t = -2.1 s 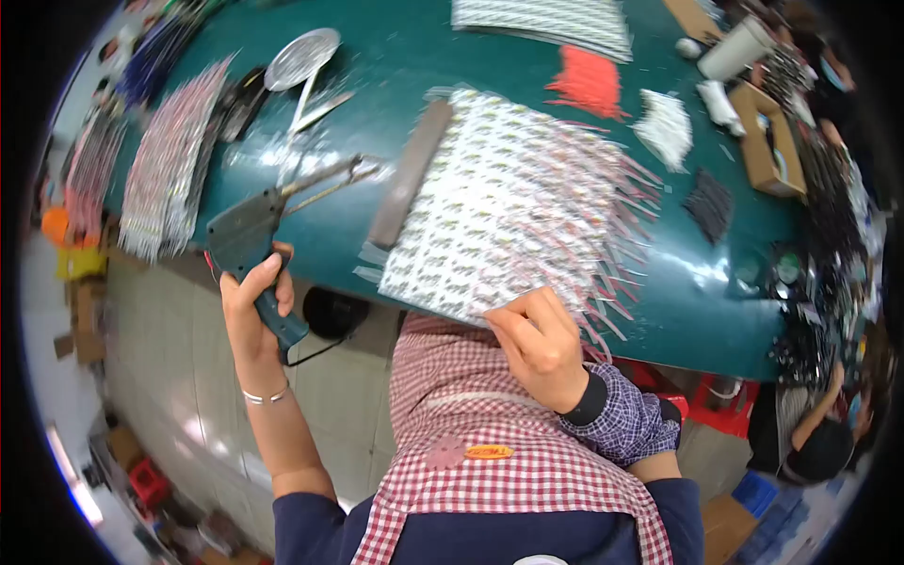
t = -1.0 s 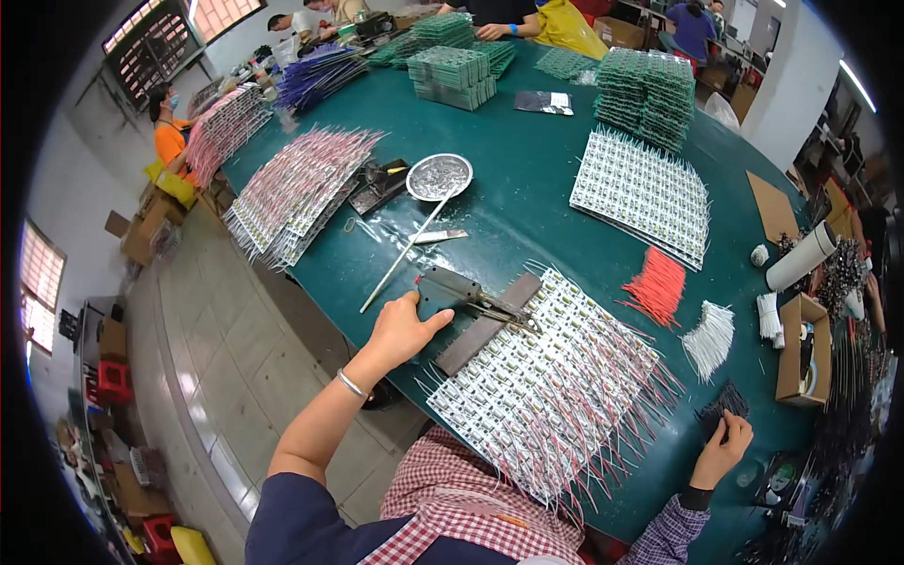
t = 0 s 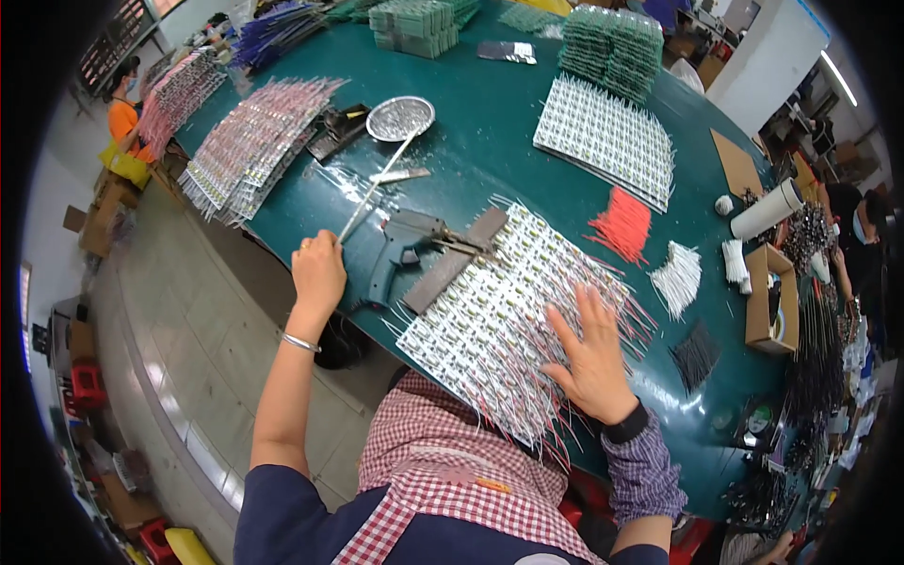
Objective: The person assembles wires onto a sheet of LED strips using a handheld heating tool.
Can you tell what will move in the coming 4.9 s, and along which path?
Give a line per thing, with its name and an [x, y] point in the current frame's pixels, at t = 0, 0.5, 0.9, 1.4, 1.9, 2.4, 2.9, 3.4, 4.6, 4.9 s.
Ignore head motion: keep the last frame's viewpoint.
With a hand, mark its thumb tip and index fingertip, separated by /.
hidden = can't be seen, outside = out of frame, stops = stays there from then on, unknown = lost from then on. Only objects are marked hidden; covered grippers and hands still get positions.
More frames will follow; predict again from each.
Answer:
green soldering gun: [410, 230] [410, 230] [410, 230] [410, 230] [410, 230] [410, 230] [414, 230] [401, 212] stops
long thin white stick: [374, 188] [339, 278] [368, 292] [366, 212] [379, 199] [396, 192] [431, 197] [413, 179] [387, 414] [390, 407]
left hand: [337, 247]/[332, 244] [300, 357]/[301, 355] [347, 349]/[356, 343] [359, 283]/[357, 282] [330, 261]/[327, 267] [362, 265]/[358, 278] [399, 271]/[371, 265] [386, 246]/[363, 249] [350, 464]/[350, 478] [347, 456]/[349, 469]

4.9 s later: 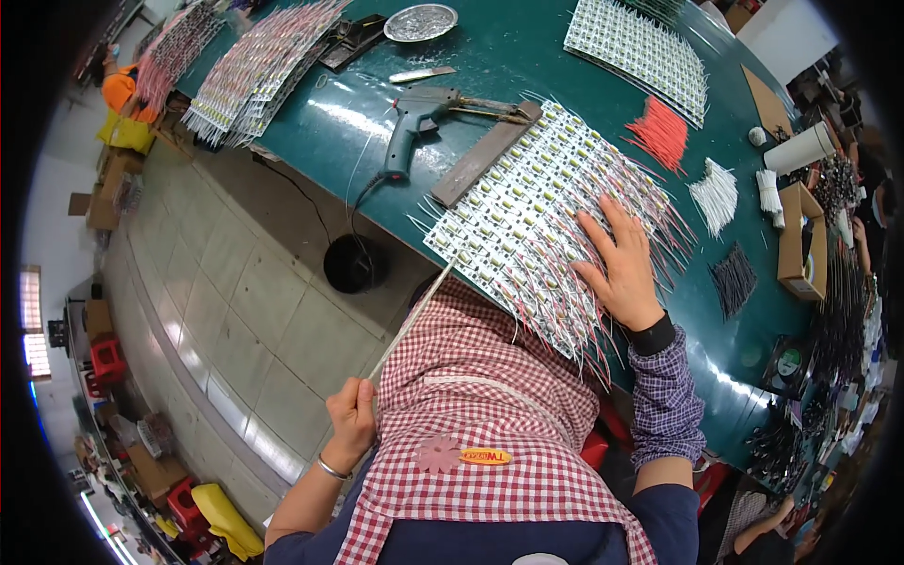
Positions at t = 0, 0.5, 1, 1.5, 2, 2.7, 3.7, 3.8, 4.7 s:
long thin white stick: [415, 314] [432, 269] [451, 249] [481, 215] [491, 200] [510, 189] [536, 206] [541, 208] [530, 214]
left hand: [367, 380]/[369, 395] [375, 341]/[375, 357] [391, 320]/[390, 337] [424, 283]/[421, 283] [442, 261]/[437, 267] [449, 265]/[454, 246] [468, 305]/[491, 264] [470, 306]/[494, 266] [455, 314]/[490, 260]

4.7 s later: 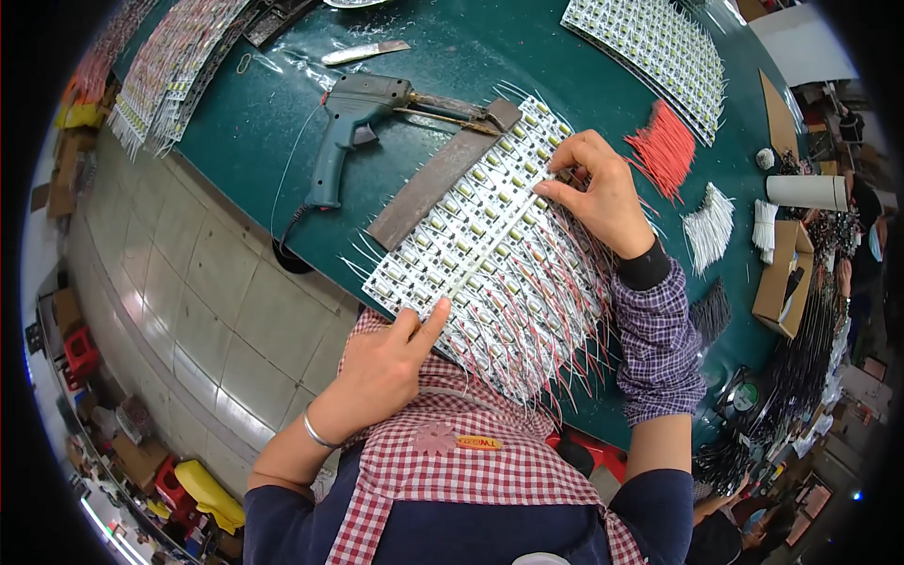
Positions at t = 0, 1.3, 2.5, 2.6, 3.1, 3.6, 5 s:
long thin white stick: [492, 243] [497, 233] [472, 211] [473, 211] [523, 172] [520, 196] [322, 98]
left hand: [405, 350]/[443, 298] [408, 335]/[424, 297] [397, 316]/[415, 279] [397, 314]/[415, 277] [423, 273]/[451, 216] [431, 283]/[474, 223] [280, 236]/[289, 178]
right hand: [539, 190]/[560, 171] [590, 143]/[589, 121] [537, 134]/[539, 110] [538, 133]/[539, 110] [581, 159]/[580, 148] [592, 175]/[569, 134] [569, 231]/[583, 181]

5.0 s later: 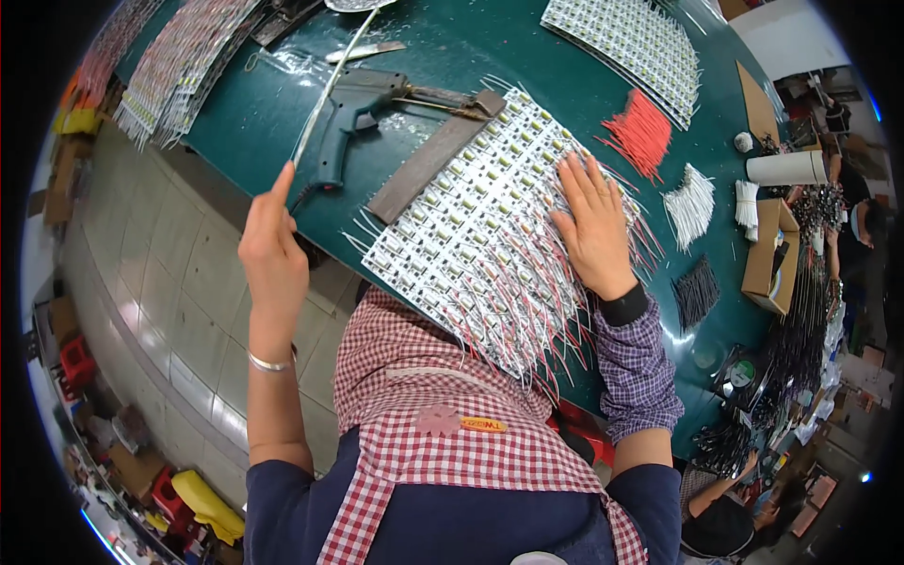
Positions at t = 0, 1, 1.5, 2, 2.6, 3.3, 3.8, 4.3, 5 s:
green soldering gun: [364, 92] [364, 92] [285, 88] [236, 10] [326, 36] [423, 121] [480, 138] [489, 144] [476, 141]
long thin white stick: [328, 88] [333, 66] stops
small bunch of red wires: hidden hidden [650, 130] [636, 124] [638, 106] [562, 132] [551, 139] stops
left hand: [282, 220]/[293, 164] [341, 158]/[317, 124] [309, 158]/[296, 132] [213, 93]/[231, 65] [339, 143]/[329, 94] [431, 185]/[428, 142] [473, 188]/[470, 168] [476, 193]/[473, 179] [468, 192]/[467, 173]
right hand: [553, 213]/[564, 165] [495, 312]/[489, 260] [649, 134]/[651, 128] [638, 128]/[639, 124] [648, 126]/[645, 116] [578, 150]/[567, 131] [566, 160]/[562, 140] stops

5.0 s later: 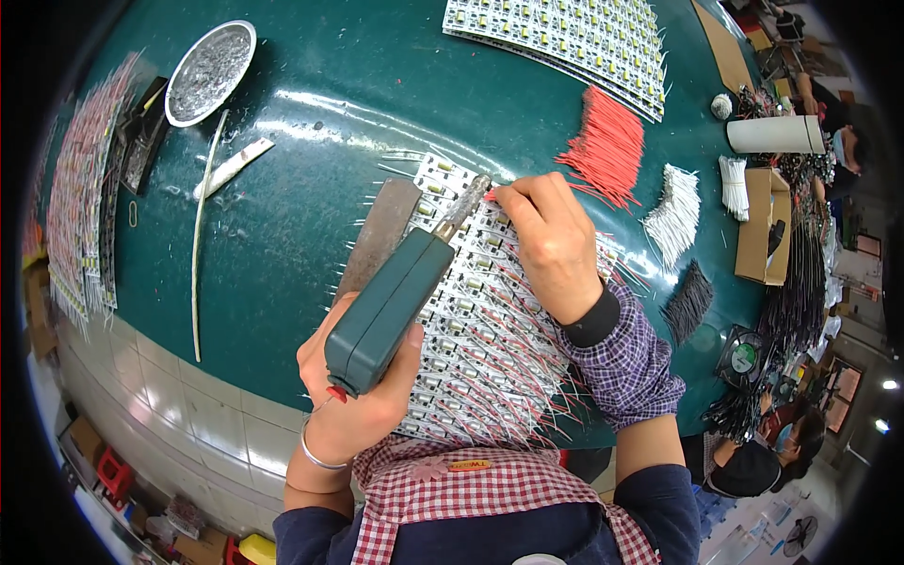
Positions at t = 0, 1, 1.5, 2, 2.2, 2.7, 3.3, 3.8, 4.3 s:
green soldering gun: [394, 301] [416, 286] [386, 306] [383, 316] [390, 315] [391, 314] [371, 332] [384, 338] [389, 337]
small bunch of red wires: [492, 195] [494, 195] [495, 194] [485, 214] [484, 214] [483, 215] [482, 231] [474, 237] [474, 237]
left hand: [409, 332]/[400, 314] [420, 320]/[406, 306] [406, 339]/[397, 321] [404, 347]/[388, 328] [405, 343]/[394, 328] [402, 343]/[393, 337] [398, 360]/[384, 343] [397, 362]/[385, 353] [395, 362]/[384, 362]
right hand: [515, 218]/[508, 198] [519, 220]/[510, 192] [517, 220]/[508, 195] [510, 235]/[500, 211] [509, 235]/[500, 214] [511, 235]/[499, 212] [507, 252]/[498, 228] [500, 257]/[490, 234] [499, 254]/[489, 231]

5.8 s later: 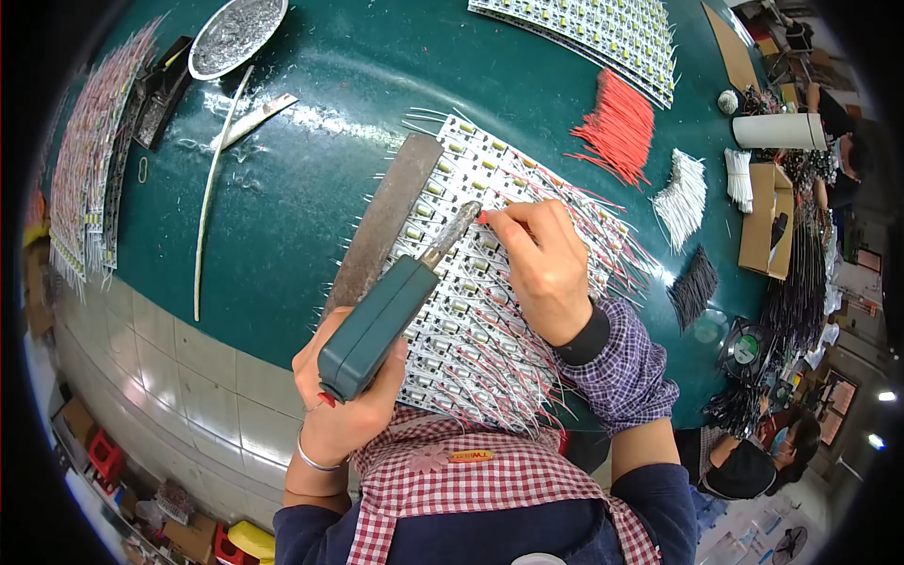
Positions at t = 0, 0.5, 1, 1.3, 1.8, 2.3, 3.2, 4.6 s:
green soldering gun: [383, 319] [379, 318] [387, 316] [385, 318] [370, 325] [367, 335] [358, 351] [368, 358]
small bunch of red wires: [483, 218] [484, 217] [482, 218] [481, 219] [483, 219] [472, 236] [470, 236] [465, 256]
left hand: [394, 346]/[385, 331] [393, 345]/[384, 329] [394, 343]/[386, 332] [396, 345]/[388, 337] [390, 350]/[382, 334] [383, 359]/[375, 343] [378, 370]/[371, 357] [376, 376]/[368, 368]
right hand: [514, 242]/[495, 216] [507, 237]/[500, 218] [509, 240]/[496, 218] [507, 240]/[497, 218] [504, 239]/[500, 221] [500, 256]/[489, 238] [494, 258]/[488, 238] [501, 277]/[478, 253]

